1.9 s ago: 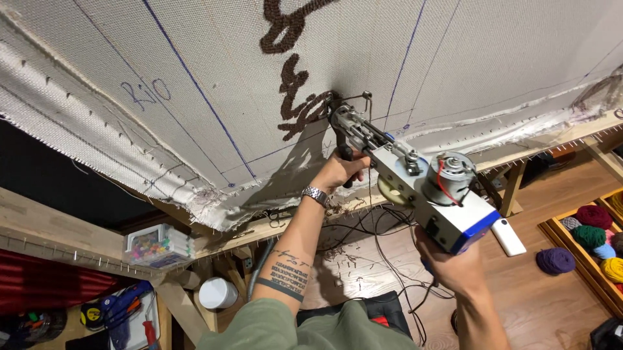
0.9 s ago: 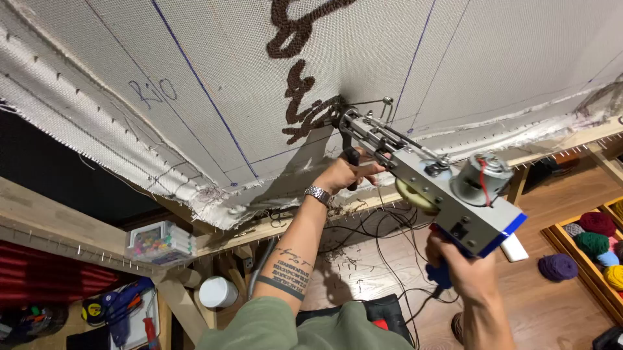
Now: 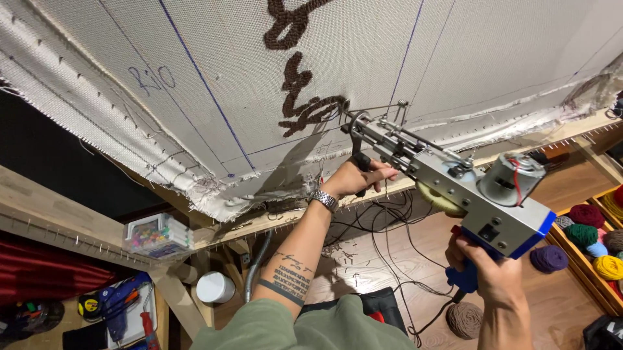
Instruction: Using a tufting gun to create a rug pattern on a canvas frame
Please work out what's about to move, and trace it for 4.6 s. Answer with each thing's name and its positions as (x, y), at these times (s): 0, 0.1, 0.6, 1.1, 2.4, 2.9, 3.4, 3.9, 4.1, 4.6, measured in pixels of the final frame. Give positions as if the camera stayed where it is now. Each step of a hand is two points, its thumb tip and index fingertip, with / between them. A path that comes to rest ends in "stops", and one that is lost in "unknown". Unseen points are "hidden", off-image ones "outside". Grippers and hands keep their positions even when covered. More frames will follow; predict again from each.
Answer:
silver and blue tufting gun: (459, 190) (454, 187) (449, 183) (444, 179) (409, 164) (435, 168) (470, 180) (467, 183) (459, 181) (451, 176)
left hand: (393, 172)/(397, 176) (389, 174)/(392, 177) (388, 173)/(388, 174) (386, 172)/(386, 170) (364, 140)/(366, 141) (378, 152)/(376, 157) (402, 160)/(391, 167) (400, 166)/(384, 171) (396, 165)/(375, 170) (389, 164)/(370, 167)
right hand: (461, 241)/(459, 225) (457, 240)/(456, 229) (450, 233)/(448, 227) (446, 229)/(449, 224) (410, 210)/(415, 213) (429, 216)/(428, 209) (472, 234)/(466, 223) (470, 237)/(468, 224) (461, 233)/(458, 220) (453, 227)/(451, 220)

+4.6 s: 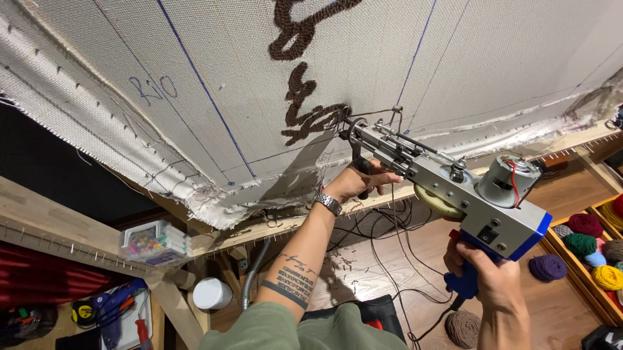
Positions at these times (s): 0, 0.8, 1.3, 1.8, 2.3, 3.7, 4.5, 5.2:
silver and blue tufting gun: (458, 193) (416, 185) (416, 179) (434, 183) (488, 203) (358, 182) (326, 191) (332, 198)
left hand: (393, 178)/(374, 181) (371, 160)/(363, 165) (368, 154)/(373, 150) (376, 162)/(367, 154) (410, 175)/(411, 182) (301, 188)/(312, 195) (272, 196)/(273, 207) (277, 195)/(278, 206)
right hand: (460, 246)/(457, 238) (414, 238)/(425, 234) (410, 222)/(407, 220) (431, 228)/(430, 221) (490, 258)/(477, 245) (443, 145)/(402, 141) (338, 118)/(340, 118) (343, 123)/(340, 118)

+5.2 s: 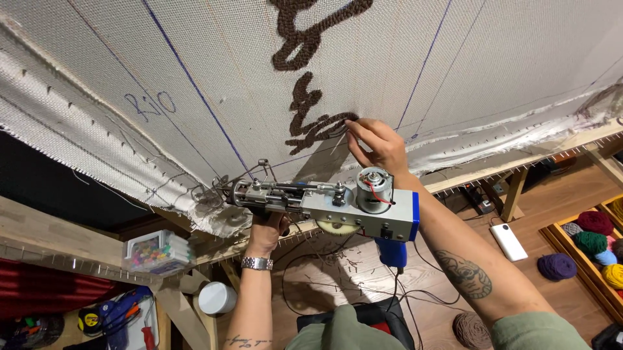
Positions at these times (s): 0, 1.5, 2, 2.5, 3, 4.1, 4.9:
silver and blue tufting gun: (339, 206) (349, 214) (374, 232) (396, 258) (380, 255) (361, 254) (361, 254)
small metal scissors: (283, 227) (283, 227) (283, 227) (283, 227) (283, 227) (283, 227) (334, 208)
left hand: (282, 204)/(283, 216) (280, 207)/(281, 209) (305, 243)/(304, 241) (377, 256)/(373, 255) (368, 257)/(365, 256) (352, 237)/(353, 235) (334, 227)/(337, 225)
right hand: (350, 133)/(347, 128) (344, 140)/(343, 115) (427, 164)/(421, 153) (463, 244)/(459, 241) (443, 265)/(439, 262) (377, 229)/(373, 231) (349, 227)/(345, 220)

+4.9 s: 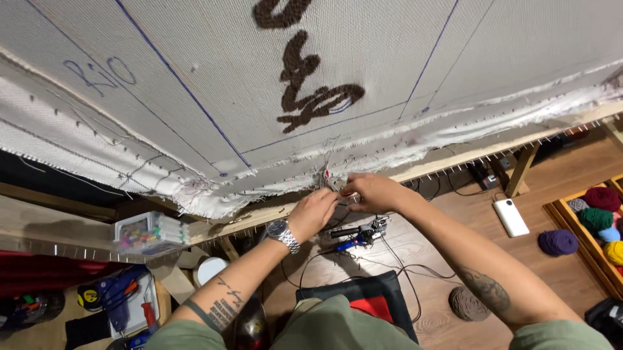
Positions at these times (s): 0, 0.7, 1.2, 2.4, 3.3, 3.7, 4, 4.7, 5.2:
small metal scissors: (334, 186) (410, 157) (393, 127) (391, 123) (394, 127) (389, 126) (393, 127) (390, 125) (387, 127)
left hand: (332, 205)/(335, 202) (351, 102)/(355, 77) (342, 96)/(349, 72) (339, 89)/(348, 70) stops
right hand: (348, 206)/(344, 197) (384, 116)/(368, 97) (359, 98)/(356, 92) (354, 94)/(351, 89) (357, 96)/(354, 91) (353, 93)/(349, 88) stops

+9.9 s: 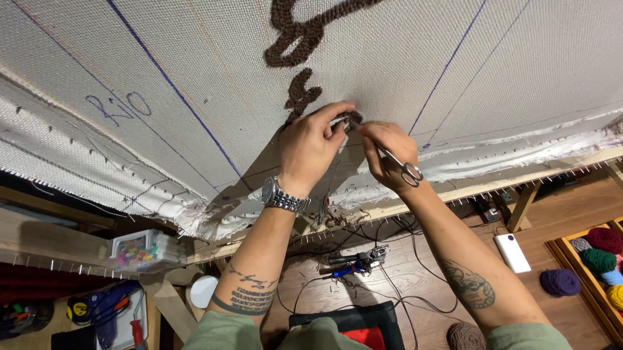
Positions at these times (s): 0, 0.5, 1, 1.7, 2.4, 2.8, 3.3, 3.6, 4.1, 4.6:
silver and blue tufting gun: (358, 261) (358, 261) (358, 261) (358, 261) (358, 261) (358, 261) (373, 252) (375, 251) (403, 267) (488, 258)
small metal scissors: (396, 160) (398, 162) (397, 162) (407, 158) (388, 217) (389, 205) stops
left hand: (342, 127)/(353, 109) (342, 127)/(354, 110) (343, 129)/(353, 111) (343, 131)/(355, 109) (354, 183)/(355, 177) (351, 242)/(352, 239) (367, 263)/(361, 246) (361, 265)/(355, 253) (376, 261)/(368, 263) (412, 248)/(410, 248)
right hand: (361, 134)/(357, 130) (364, 136)/(359, 132) (363, 137)/(357, 132) (369, 134)/(361, 131) (402, 216)/(404, 211) (401, 211)/(410, 211) (445, 234)/(447, 218) (481, 259)/(484, 251) (494, 294)/(492, 288) (571, 323)/(529, 299)

